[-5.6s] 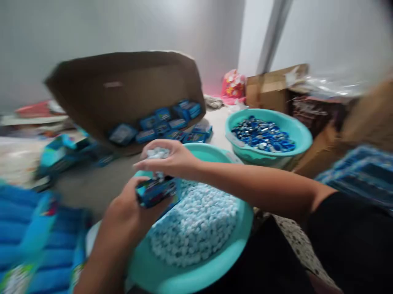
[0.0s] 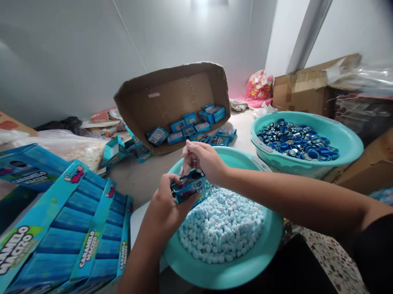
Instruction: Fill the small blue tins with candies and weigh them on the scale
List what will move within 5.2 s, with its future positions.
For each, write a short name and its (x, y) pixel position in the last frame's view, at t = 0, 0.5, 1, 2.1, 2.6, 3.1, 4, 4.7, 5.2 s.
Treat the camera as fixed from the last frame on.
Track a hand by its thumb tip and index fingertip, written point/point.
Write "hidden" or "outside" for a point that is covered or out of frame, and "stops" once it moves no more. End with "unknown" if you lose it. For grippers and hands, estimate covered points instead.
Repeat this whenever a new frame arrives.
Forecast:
small blue candy tin: (189, 188) (183, 183) (182, 183) (165, 179) (171, 179) (176, 180) (195, 189) (189, 194) (185, 190)
handful of pale blue candies: hidden hidden hidden hidden hidden hidden (186, 165) (188, 177) (186, 171)
left hand: (196, 193)/(178, 184) (190, 185)/(171, 181) (192, 187)/(170, 182) (178, 180)/(152, 178) (182, 184)/(159, 175) (183, 189)/(165, 174) (198, 198)/(184, 197) (197, 199)/(184, 198) (195, 194)/(189, 184)
right hand: (184, 137)/(185, 156) (185, 138)/(176, 155) (181, 145)/(171, 160) (192, 173)/(193, 174) (197, 258)/(193, 221) unknown

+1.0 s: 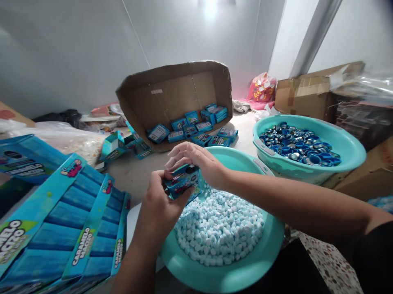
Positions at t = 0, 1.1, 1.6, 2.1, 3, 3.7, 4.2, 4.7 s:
small blue candy tin: (183, 182) (166, 177) (171, 177) (177, 178) (195, 188) (189, 193) (186, 189) (184, 185)
handful of pale blue candies: hidden hidden hidden hidden (189, 163) (190, 176) (188, 170) (188, 170)
left hand: (193, 186)/(171, 180) (179, 178)/(152, 175) (183, 182)/(160, 172) (184, 188)/(165, 172) (198, 198)/(184, 196) (197, 198)/(184, 197) (195, 193)/(189, 183) (192, 190)/(179, 174)
right hand: (186, 142)/(173, 157) (193, 172)/(194, 173) (196, 259)/(191, 220) unknown

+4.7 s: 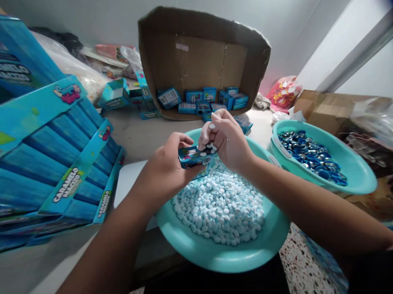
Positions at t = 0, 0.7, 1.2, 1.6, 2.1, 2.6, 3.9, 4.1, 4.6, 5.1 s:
small blue candy tin: (193, 158) (191, 156) (194, 155) (194, 157) (196, 155) (200, 162) (186, 156) (188, 155) (187, 153) (183, 146)
left hand: (201, 165)/(192, 144) (195, 160)/(191, 149) (197, 162)/(200, 146) (198, 161)/(198, 149) (196, 164)/(197, 137) (201, 169)/(208, 153) (196, 159)/(185, 143) (194, 161)/(182, 145) (196, 159)/(182, 144) (195, 155)/(176, 140)
right hand: (209, 113)/(216, 124) (197, 143)/(200, 146) (204, 125)/(205, 133) (217, 191)/(217, 166) (224, 201)/(217, 183) (208, 121)/(214, 119) (202, 159)/(186, 151) (206, 158)/(200, 157) (203, 160)/(199, 153) (196, 165)/(192, 145)

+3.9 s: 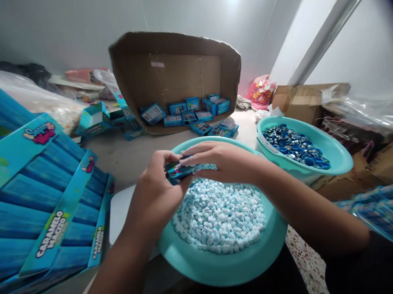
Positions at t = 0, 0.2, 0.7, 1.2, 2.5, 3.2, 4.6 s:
small blue candy tin: (180, 171) (182, 170) (181, 169) (175, 164) (126, 192) (126, 192) (130, 187)
left hand: (191, 173)/(177, 160) (189, 175)/(174, 162) (190, 173)/(174, 161) (188, 170)/(167, 159) (100, 181)/(107, 171) (130, 214)/(139, 203) (146, 192)/(95, 172)
right hand: (196, 173)/(179, 168) (200, 170)/(194, 171) (198, 173)/(192, 166) (192, 180)/(183, 162) (208, 212)/(201, 199) (215, 189)/(212, 183) (181, 143)/(179, 158)

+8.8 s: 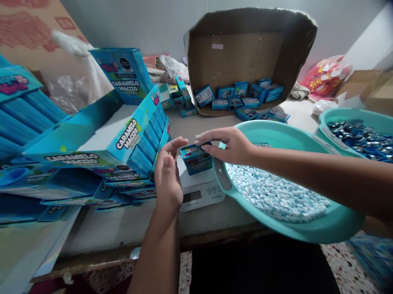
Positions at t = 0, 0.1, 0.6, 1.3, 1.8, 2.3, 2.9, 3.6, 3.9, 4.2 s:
small blue candy tin: (196, 158) (196, 158) (196, 158) (196, 158) (196, 158) (196, 158) (196, 158) hidden (95, 37) (101, 57)
left hand: (163, 155)/(182, 141) (169, 155)/(182, 141) (164, 155)/(181, 142) (161, 154)/(179, 143) (161, 154)/(178, 142) (162, 153)/(180, 143) (176, 153)/(178, 139) unknown
right hand: (201, 148)/(193, 145) (207, 144)/(197, 145) (246, 184)/(240, 183) (218, 143)/(214, 145) (218, 138)/(205, 135) (247, 185)/(244, 182) (255, 183)/(256, 186) (258, 186)/(257, 189) (257, 181)/(253, 183) unknown

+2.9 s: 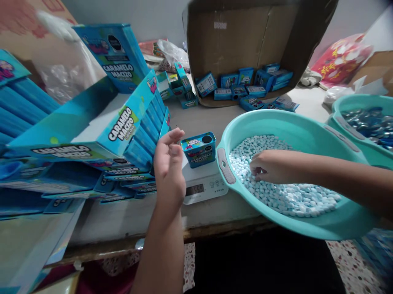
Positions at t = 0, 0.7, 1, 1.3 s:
small blue candy tin: (199, 149) hidden outside (80, 21)

